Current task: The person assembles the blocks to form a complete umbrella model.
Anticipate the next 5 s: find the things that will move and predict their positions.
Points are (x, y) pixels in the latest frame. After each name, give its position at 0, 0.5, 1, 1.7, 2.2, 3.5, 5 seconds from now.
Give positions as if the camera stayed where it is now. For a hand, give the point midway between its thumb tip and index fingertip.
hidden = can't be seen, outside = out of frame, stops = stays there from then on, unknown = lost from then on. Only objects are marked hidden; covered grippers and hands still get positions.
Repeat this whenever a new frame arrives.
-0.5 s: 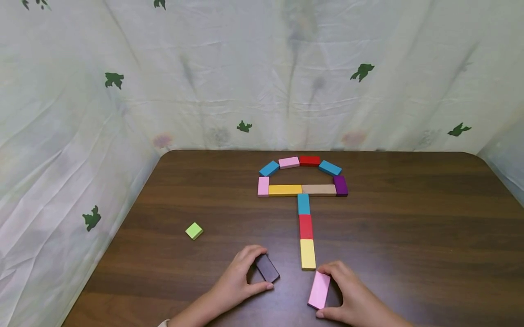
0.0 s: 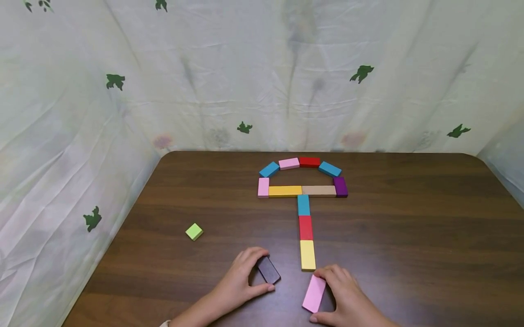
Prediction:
pink rectangular block: (314, 293) (309, 293) (307, 292) (301, 288) stops
dark brown rectangular block: (269, 270) (271, 270) (272, 270) (274, 270) (275, 270) (278, 276) (277, 275)
left hand: (264, 269) (267, 269) (268, 269) (269, 269) (270, 269) (273, 274) (199, 225)
right hand: (302, 295) (296, 294) (297, 291) (292, 288) (293, 277) (293, 274) unknown

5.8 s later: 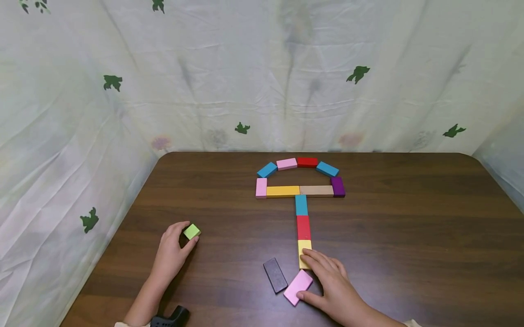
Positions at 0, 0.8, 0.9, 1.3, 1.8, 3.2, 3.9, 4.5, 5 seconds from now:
small lime green block: (192, 232) (198, 229) (202, 230) (211, 233) (225, 241) (249, 255) (259, 246) (265, 247) hidden
left hand: (187, 231) (194, 229) (197, 229) (206, 233) (220, 241) (245, 254) (254, 246) (259, 245) unknown

